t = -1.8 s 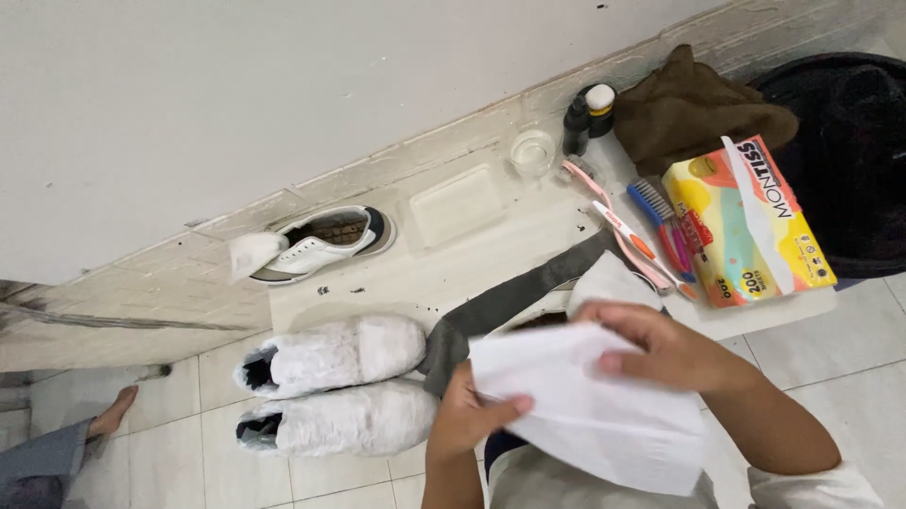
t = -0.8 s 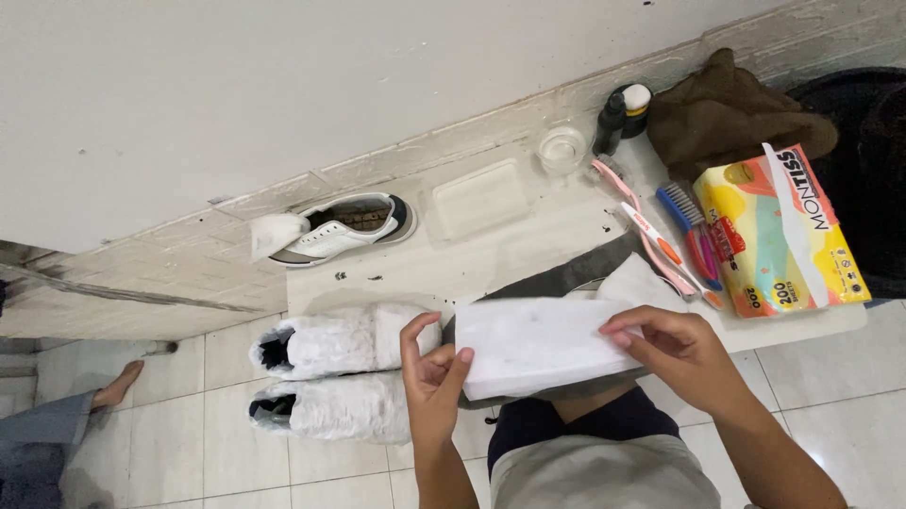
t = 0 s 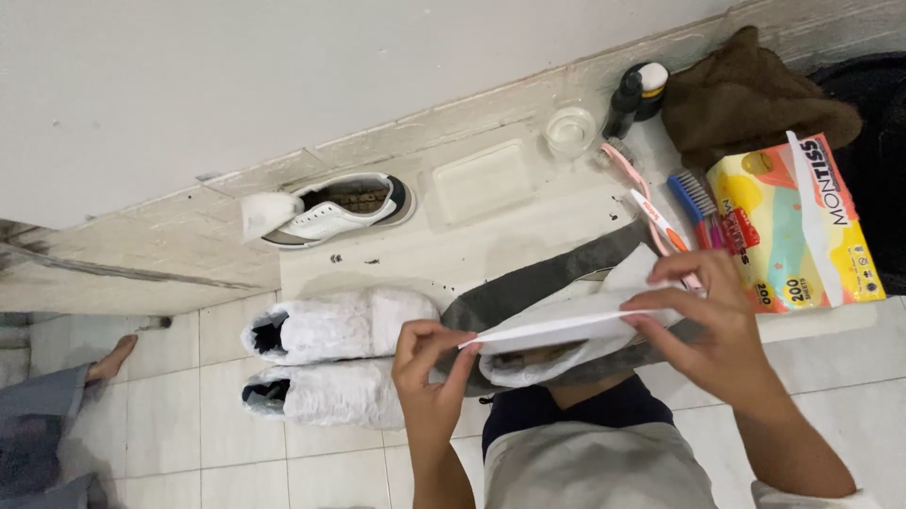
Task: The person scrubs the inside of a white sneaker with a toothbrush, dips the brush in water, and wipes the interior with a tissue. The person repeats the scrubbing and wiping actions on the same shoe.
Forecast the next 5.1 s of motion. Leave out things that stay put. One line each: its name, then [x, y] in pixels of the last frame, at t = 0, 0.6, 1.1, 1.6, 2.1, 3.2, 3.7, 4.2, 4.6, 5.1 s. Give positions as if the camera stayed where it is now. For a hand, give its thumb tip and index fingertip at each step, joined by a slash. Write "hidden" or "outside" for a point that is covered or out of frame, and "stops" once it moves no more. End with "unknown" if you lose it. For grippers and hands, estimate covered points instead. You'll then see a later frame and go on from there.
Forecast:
white tissue sheet: [552, 331] [524, 336] [517, 339] [536, 336] [529, 337] [547, 319] [549, 316] [548, 316] [550, 316] [539, 319]
left hand: [473, 339]/[473, 335] [462, 331]/[462, 335] [475, 345]/[467, 340] [490, 342]/[486, 346] [500, 349]/[490, 343] [513, 340]/[502, 328] [512, 339]/[501, 341] [502, 342]/[496, 346] [482, 344]/[499, 352] [514, 347]/[508, 319]
right hand: [628, 317]/[627, 299] [585, 304]/[573, 311] [569, 320]/[570, 318] [622, 312]/[605, 329] [606, 309]/[604, 321] [570, 370]/[548, 369] [565, 369]/[539, 368] [560, 366]/[540, 366] [554, 386]/[538, 366] [567, 378]/[554, 346]

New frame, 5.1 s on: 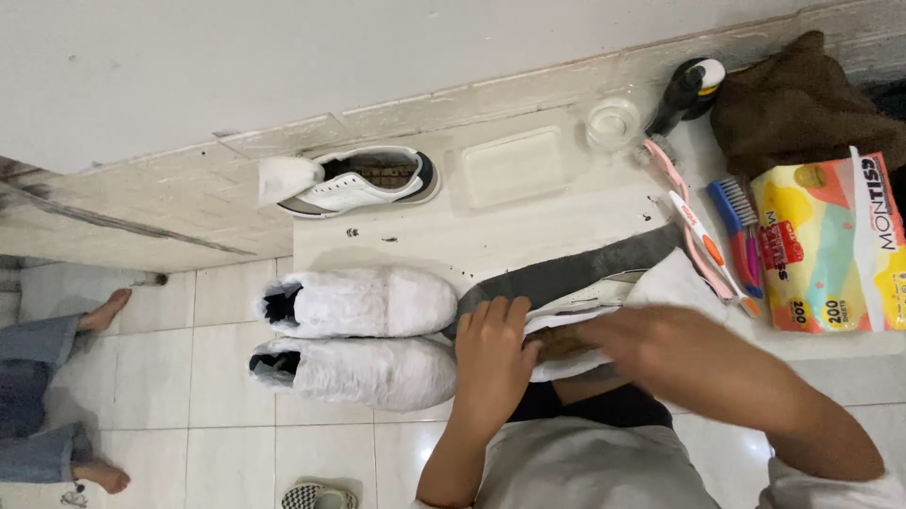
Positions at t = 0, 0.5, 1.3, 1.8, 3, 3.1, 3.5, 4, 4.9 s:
orange and white toothbrush: [713, 250] [713, 250] [713, 250] [713, 250] [706, 247] [705, 251] [704, 219] [569, 162] [565, 275]
white sneaker with brown insole: [602, 328] [602, 328] [602, 328] [602, 328] [602, 328] [602, 328] [604, 331] [597, 332] [580, 331]
left hand: [530, 344]/[527, 315] [560, 322]/[558, 319] [553, 313]/[561, 323] [553, 305]/[556, 313] [502, 356]/[497, 324] [512, 375]/[491, 322] [538, 396]/[491, 325] [548, 413]/[486, 326] [544, 408]/[479, 329]
right hand: [589, 383]/[577, 348] [613, 322]/[609, 317] [601, 320]/[600, 312] [574, 299]/[583, 301] [716, 270]/[736, 268] [697, 254]/[733, 274] [696, 231]/[711, 232] [578, 158]/[562, 164] [575, 251]/[568, 261]

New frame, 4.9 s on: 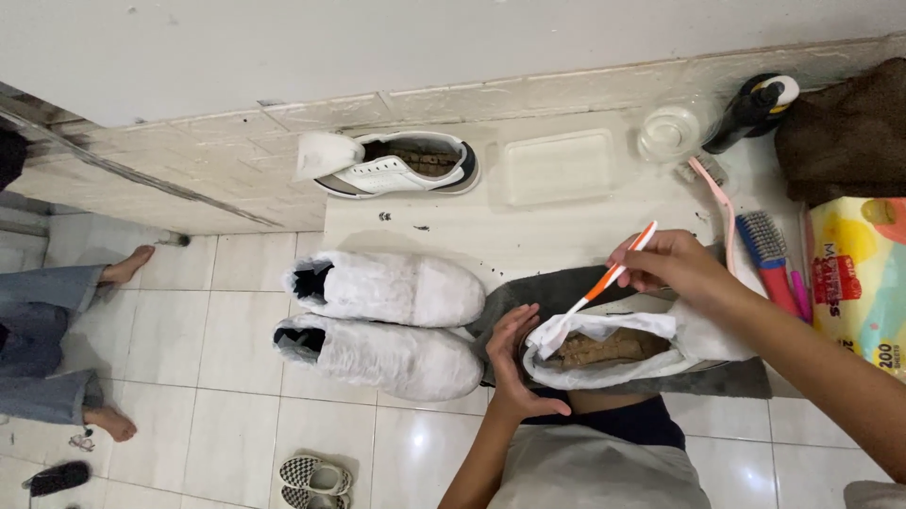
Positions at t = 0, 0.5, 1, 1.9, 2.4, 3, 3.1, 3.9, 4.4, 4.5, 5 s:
orange and white toothbrush: [604, 281] [598, 267] [633, 271] [666, 236] [630, 278] [658, 177] [639, 166] [689, 234] [672, 238] [682, 226] [672, 379]
left hand: [572, 414]/[513, 326] [566, 415]/[520, 330] [555, 407]/[546, 332] [516, 358]/[547, 301] [516, 367]/[539, 297] [519, 371]/[565, 321] [516, 378]/[565, 318] [521, 373]/[565, 318] stops
right hand: [617, 259]/[608, 268] [614, 244]/[609, 255] [655, 247]/[650, 257] [700, 212]/[691, 218] [654, 257]/[646, 265] [674, 176]/[671, 174] [657, 167]/[651, 160] [697, 187]/[685, 213] [674, 194]/[668, 224] [700, 189]/[691, 203] [643, 420]/[673, 409]

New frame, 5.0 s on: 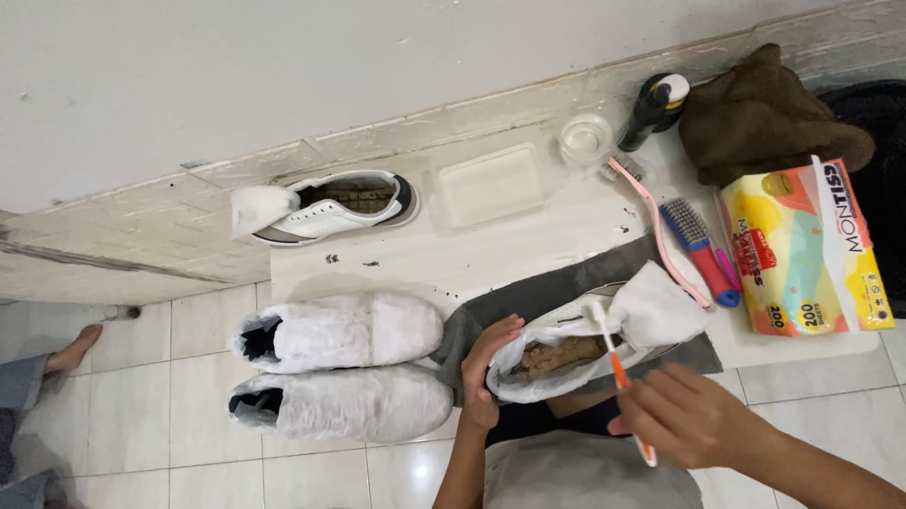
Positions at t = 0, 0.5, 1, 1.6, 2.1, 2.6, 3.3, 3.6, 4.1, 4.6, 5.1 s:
orange and white toothbrush: [620, 376] [622, 397] [606, 393] [592, 301] [569, 212] [627, 388] [631, 387] [610, 378] [551, 176] [651, 209] [675, 320]
left hand: [480, 395]/[520, 334] [482, 396]/[521, 335] [482, 395]/[523, 336] [480, 397]/[521, 336] [477, 399]/[522, 339] [479, 397]/[523, 338] [478, 396]/[522, 337] [478, 395]/[522, 336] [473, 394]/[519, 333] [560, 339]/[565, 322] [559, 324]/[563, 308]
right hand: [604, 421]/[629, 404] [610, 440]/[628, 417] [602, 432]/[614, 405] [605, 328]/[595, 304] [568, 234]/[567, 219] [633, 423]/[631, 396] [644, 421]/[632, 394] [615, 407]/[610, 386] [556, 182]/[552, 177] [684, 201]/[683, 199] [708, 318]/[693, 310]

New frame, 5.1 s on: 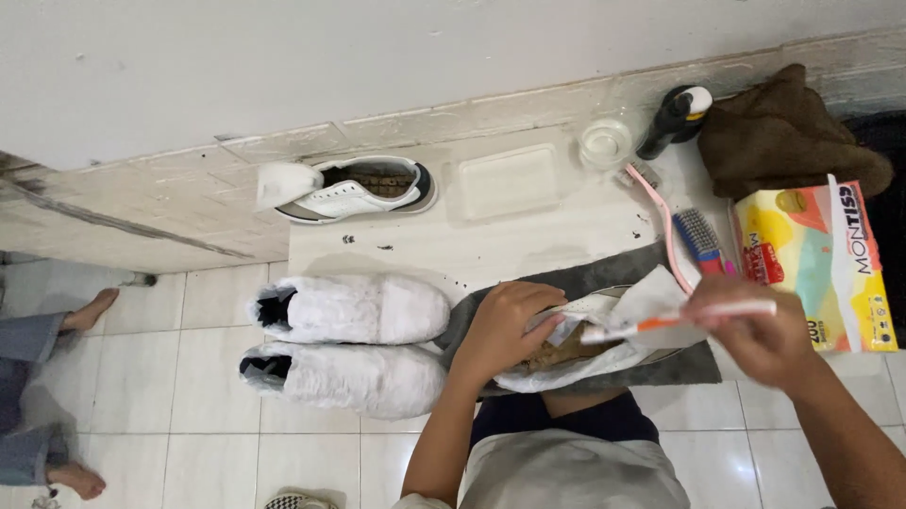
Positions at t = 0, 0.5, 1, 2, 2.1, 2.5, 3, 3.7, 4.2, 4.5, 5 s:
orange and white toothbrush: [675, 320] [628, 362] [652, 354] [601, 358] [618, 370] [585, 197] [661, 249] [596, 359] [598, 343] [608, 346] [616, 347]
left hand: [561, 316]/[567, 302] [563, 316]/[573, 299] [562, 315]/[570, 294] [560, 317]/[577, 296] [560, 319]/[575, 298] [550, 319]/[556, 303] [535, 310]/[558, 301] [540, 322]/[566, 305] [540, 324]/[568, 302] [537, 325]/[567, 303] [484, 340]/[527, 302]
right hand: [708, 320]/[694, 311] [627, 378]/[626, 370] [665, 368]/[658, 371] [606, 374]/[604, 368] [620, 386]/[617, 379] [594, 197]/[592, 192] [680, 243]/[676, 258] [610, 372]/[602, 366] [616, 348]/[599, 349] [615, 353]/[606, 348] [621, 349]/[614, 344]

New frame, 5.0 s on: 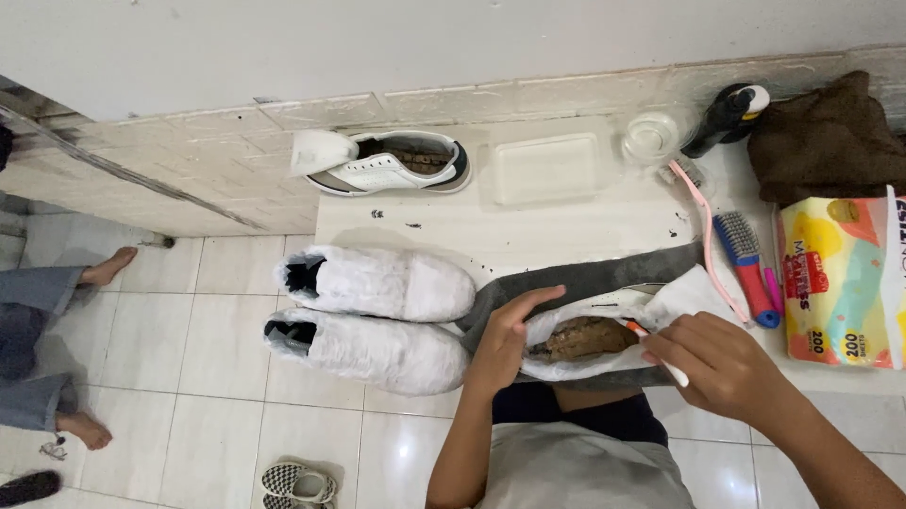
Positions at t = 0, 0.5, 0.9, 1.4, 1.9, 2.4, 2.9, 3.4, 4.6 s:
orange and white toothbrush: [651, 344] [636, 369] [635, 353] [635, 376] [590, 169] [616, 314] [574, 310] [572, 324] [597, 334]
left hand: [521, 324]/[562, 291] [485, 348]/[536, 304] [493, 356]/[537, 307] [493, 359]/[536, 309] [494, 361]/[538, 308] [498, 360]/[536, 305] [492, 362]/[540, 304] stops
right hand: [656, 346]/[650, 341] [646, 390]/[642, 382] [638, 371]/[637, 359] [641, 395]/[638, 383] [596, 174]/[593, 167] [635, 314]/[617, 314] [585, 304]/[572, 315] [573, 329]/[560, 329] [592, 339]/[591, 337]

